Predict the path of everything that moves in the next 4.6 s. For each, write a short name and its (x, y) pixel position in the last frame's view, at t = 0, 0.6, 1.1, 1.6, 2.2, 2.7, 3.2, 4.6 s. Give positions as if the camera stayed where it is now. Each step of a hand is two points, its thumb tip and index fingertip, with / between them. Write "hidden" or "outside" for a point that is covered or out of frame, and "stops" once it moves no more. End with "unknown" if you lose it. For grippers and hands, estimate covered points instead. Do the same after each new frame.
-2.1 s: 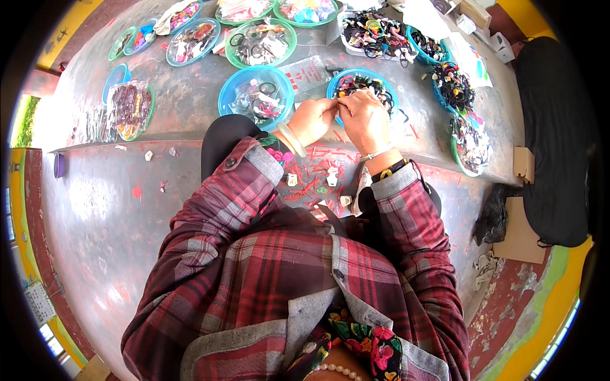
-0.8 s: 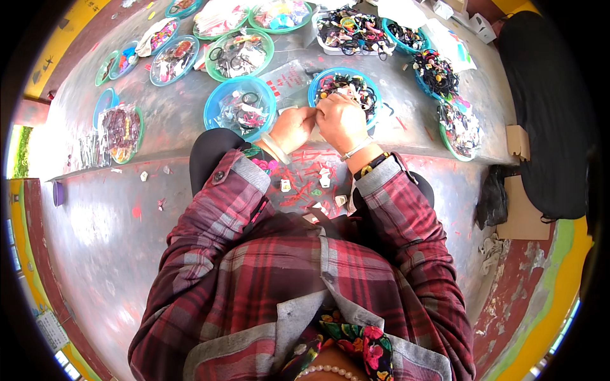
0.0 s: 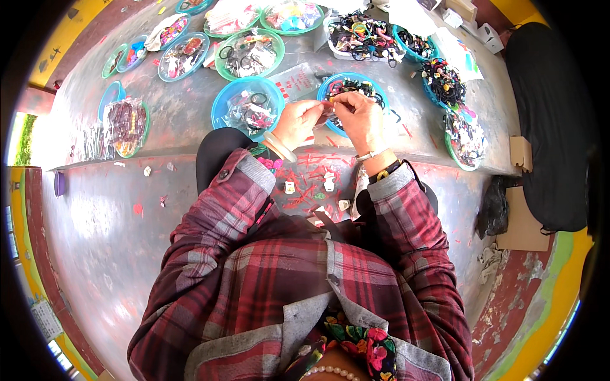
small clear bag containing a hair tie: (326, 110) (326, 114) (326, 116) (318, 107) (293, 104) (299, 103) (301, 106) (325, 114)
thin red adhesive backing strip: hidden hidden hidden (333, 101) (320, 144) (310, 156) (317, 141) hidden
left hand: (322, 107)/(329, 106) (323, 118)/(327, 110) (325, 118)/(330, 110) (309, 98)/(319, 99) (284, 86)/(293, 87) (293, 90)/(302, 89) (296, 90)/(305, 90) (308, 94)/(322, 97)
right hand: (338, 104)/(336, 101) (332, 111)/(333, 111) (336, 110)/(338, 111) (345, 103)/(343, 103) (329, 140)/(329, 138) (326, 155)/(314, 151) (333, 148)/(322, 146) (336, 106)/(336, 104)

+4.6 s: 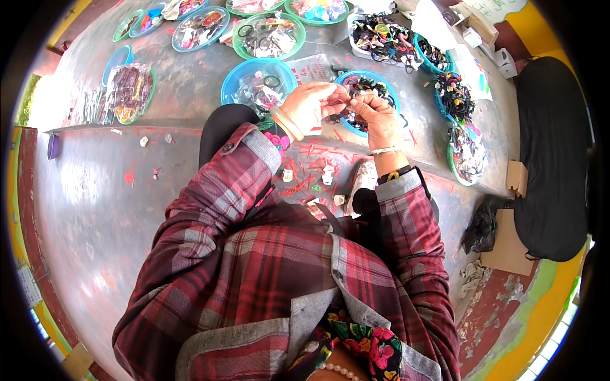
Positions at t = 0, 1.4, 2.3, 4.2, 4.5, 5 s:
small clear bag containing a hair tie: (341, 107) (347, 111) (345, 113) (341, 136) (328, 132) (252, 91)
left hand: (328, 84)/(341, 89) (335, 93)/(348, 93) (341, 97)/(346, 98) (333, 117)/(332, 117) (318, 111)/(320, 111) (236, 77)/(238, 76)
right hand: (353, 101)/(354, 99) (361, 102)/(357, 97) (349, 102)/(349, 98) (347, 111)/(350, 116) (362, 100)/(355, 109) (363, 100)/(354, 111)

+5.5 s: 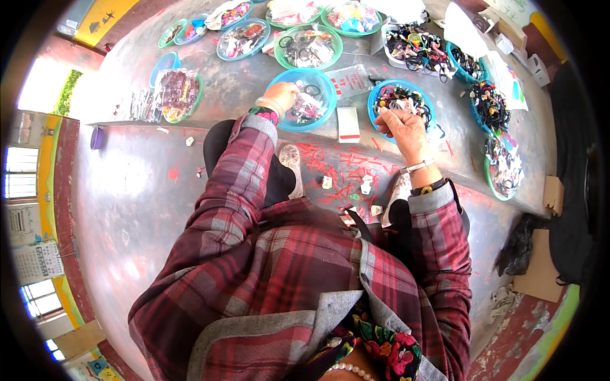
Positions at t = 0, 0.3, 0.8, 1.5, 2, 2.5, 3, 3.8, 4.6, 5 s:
stack of clear bags with red strips: (348, 125) (348, 125) (348, 125) (354, 119) (361, 118) (367, 130) (362, 132) (361, 139) stops
left hand: (291, 95)/(298, 93) (298, 102)/(301, 100) (349, 127)/(341, 128) (344, 128)/(330, 123) (355, 131)/(356, 126) (367, 141)/(374, 134) stops
right hand: (383, 110)/(378, 122) (378, 111)/(374, 123) (401, 98)/(392, 108) (397, 101)/(388, 113) (398, 102)/(392, 113) (372, 119)/(378, 107) (373, 119)/(375, 111) (375, 123)/(374, 117) (373, 126)/(376, 122) (374, 123)/(375, 122)

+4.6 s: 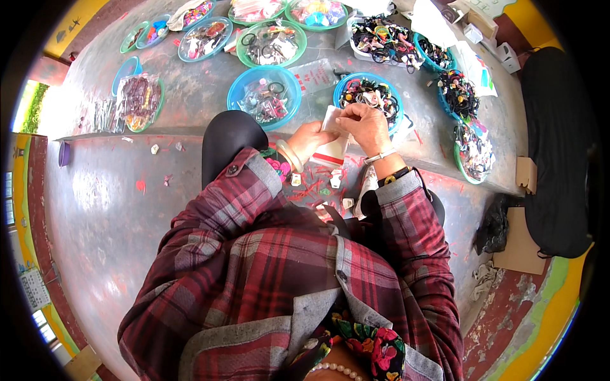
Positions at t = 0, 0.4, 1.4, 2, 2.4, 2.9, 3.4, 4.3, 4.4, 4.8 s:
stack of clear bags with red strips: (332, 140) (331, 141) (332, 150) (315, 139) (312, 120) (315, 123) (320, 129) stops
small clear bag with red strip: hidden hidden (344, 127) (362, 105) (356, 104) (353, 98) (340, 101) (347, 102) stops
left hand: (336, 135)/(341, 131) (336, 134)/(343, 129) (340, 149)/(346, 139) (315, 142)/(315, 136) (311, 124)/(304, 112) (340, 100)/(347, 96) (331, 100)/(335, 105) (334, 99)/(340, 102) (333, 99)/(341, 102) (337, 103)/(344, 106)
right hand: (341, 121)/(344, 118) (342, 119)/(343, 117) (354, 108)/(356, 107) (380, 96)/(378, 98) (378, 99)/(375, 100) (365, 102)/(366, 102) (353, 107)/(348, 106) (354, 109)/(352, 109) stops

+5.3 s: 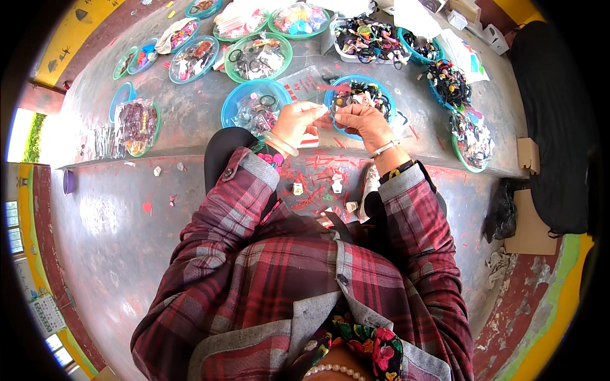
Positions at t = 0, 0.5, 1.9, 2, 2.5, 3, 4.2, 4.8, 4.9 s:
left hand: (322, 109)/(327, 112) (322, 110)/(325, 112) (325, 115)/(331, 116) (326, 117)/(333, 117) (318, 110)/(326, 105) (312, 106)/(320, 106) (326, 123)/(330, 113) (323, 119)/(327, 113) (324, 117)/(329, 110)

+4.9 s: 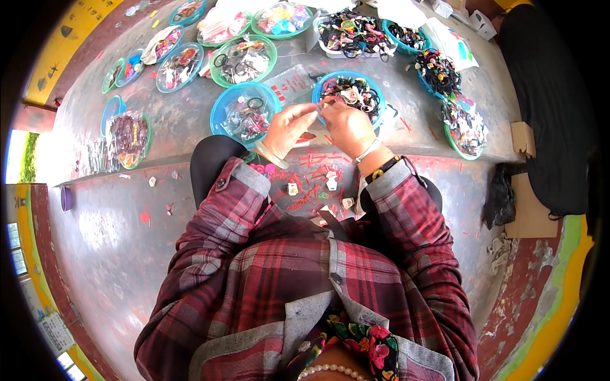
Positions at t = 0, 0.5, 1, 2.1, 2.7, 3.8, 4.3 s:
small clear bag with red strip: (317, 111) (305, 115) (294, 81) (291, 81) (303, 91) (314, 108) (310, 100)
black hair tie: hidden hidden hidden (347, 98) (329, 75) (315, 107) (309, 108)
left hand: (311, 115)/(316, 108) (304, 109)/(312, 109) (289, 80)/(293, 78) (287, 82)/(288, 84) (300, 90)/(300, 94) (313, 101)/(321, 102) (304, 87)/(319, 91)
right hand: (330, 119)/(325, 115) (316, 133)/(310, 120) (343, 88)/(332, 75) (348, 102)/(349, 101) (342, 75)/(342, 75) (323, 99)/(323, 97) (333, 85)/(323, 83)

